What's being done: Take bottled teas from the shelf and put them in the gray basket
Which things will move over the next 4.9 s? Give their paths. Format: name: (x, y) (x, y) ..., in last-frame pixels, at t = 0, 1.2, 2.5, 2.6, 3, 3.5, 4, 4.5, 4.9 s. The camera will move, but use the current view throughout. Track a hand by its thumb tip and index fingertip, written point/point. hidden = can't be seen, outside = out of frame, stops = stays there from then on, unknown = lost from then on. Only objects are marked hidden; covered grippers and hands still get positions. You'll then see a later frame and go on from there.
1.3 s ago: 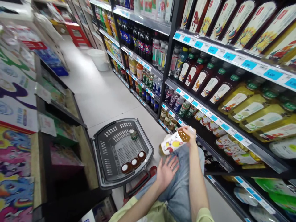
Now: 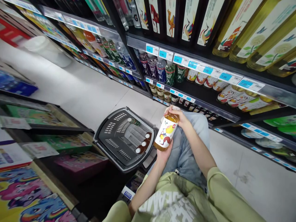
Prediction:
amber tea bottle with white lemon label: (166, 131) (171, 132) (170, 132) (170, 132) (170, 132) (172, 132) (174, 133) (181, 133) (183, 138)
left hand: (160, 138)/(161, 132) (169, 142)/(176, 142) (170, 142)/(175, 141) (170, 143)/(175, 141) (170, 143)/(175, 141) (166, 141)/(177, 140) (172, 150)/(176, 141) (192, 157)/(176, 138) (190, 156)/(183, 143)
right hand: (169, 111)/(171, 111) (167, 111)/(169, 110) (167, 108)/(168, 110) (167, 108)/(168, 110) (167, 108)/(168, 111) (170, 108)/(171, 109) (170, 111)/(170, 110) (175, 113)/(172, 109) (184, 116)/(177, 112)

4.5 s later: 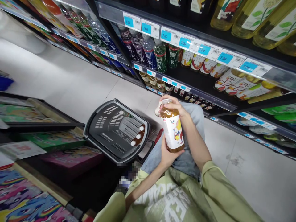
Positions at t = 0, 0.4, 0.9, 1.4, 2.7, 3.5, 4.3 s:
amber tea bottle with white lemon label: (173, 128) (175, 133) (175, 132) (173, 132) (160, 148) (156, 154) (121, 141)
left hand: (184, 151)/(168, 132) (182, 151)/(175, 137) (186, 152)/(178, 135) (186, 151)/(181, 136) (140, 127)/(139, 131) (133, 143)/(130, 147) (108, 139)/(105, 143)
right hand: (164, 107)/(161, 101) (175, 110)/(167, 105) (173, 109)/(165, 106) (169, 110)/(161, 106) (137, 141)/(141, 131) (153, 131)/(154, 125) (152, 130)/(153, 125)

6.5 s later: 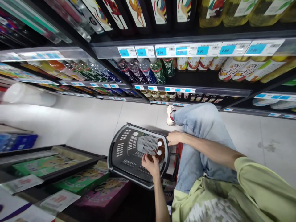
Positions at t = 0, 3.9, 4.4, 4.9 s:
yellow tea bottle with white illustrated label: hidden (207, 153) (214, 149) (220, 145)

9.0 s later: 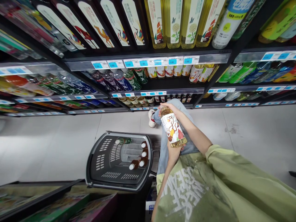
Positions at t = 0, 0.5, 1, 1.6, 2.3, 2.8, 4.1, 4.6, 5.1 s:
yellow tea bottle with white illustrated label: (172, 128) (174, 128) (170, 126) (169, 123) (176, 122) (177, 123) (161, 124) (156, 124) (153, 141)
right hand: (159, 104)/(159, 107) (163, 104)/(164, 104) (168, 102)/(167, 101) (164, 104)/(162, 99) (176, 100)/(172, 101) (177, 102)/(174, 102) (164, 115)/(160, 105) (156, 130)/(152, 121) (157, 140)/(149, 138)

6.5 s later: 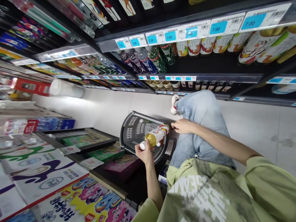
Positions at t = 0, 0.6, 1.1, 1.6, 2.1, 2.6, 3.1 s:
left hand: (147, 139)/(143, 146) (150, 137)/(148, 141) (157, 137)/(155, 138) (158, 137)/(154, 137) (159, 137)/(155, 135) (167, 132)/(165, 131) (166, 131)/(165, 130)
right hand: (176, 129)/(173, 128) (177, 130)/(176, 129) (178, 129)/(176, 128) (176, 130)/(176, 128) (176, 130)/(176, 128) (174, 125)/(172, 123) (191, 101)/(186, 95)

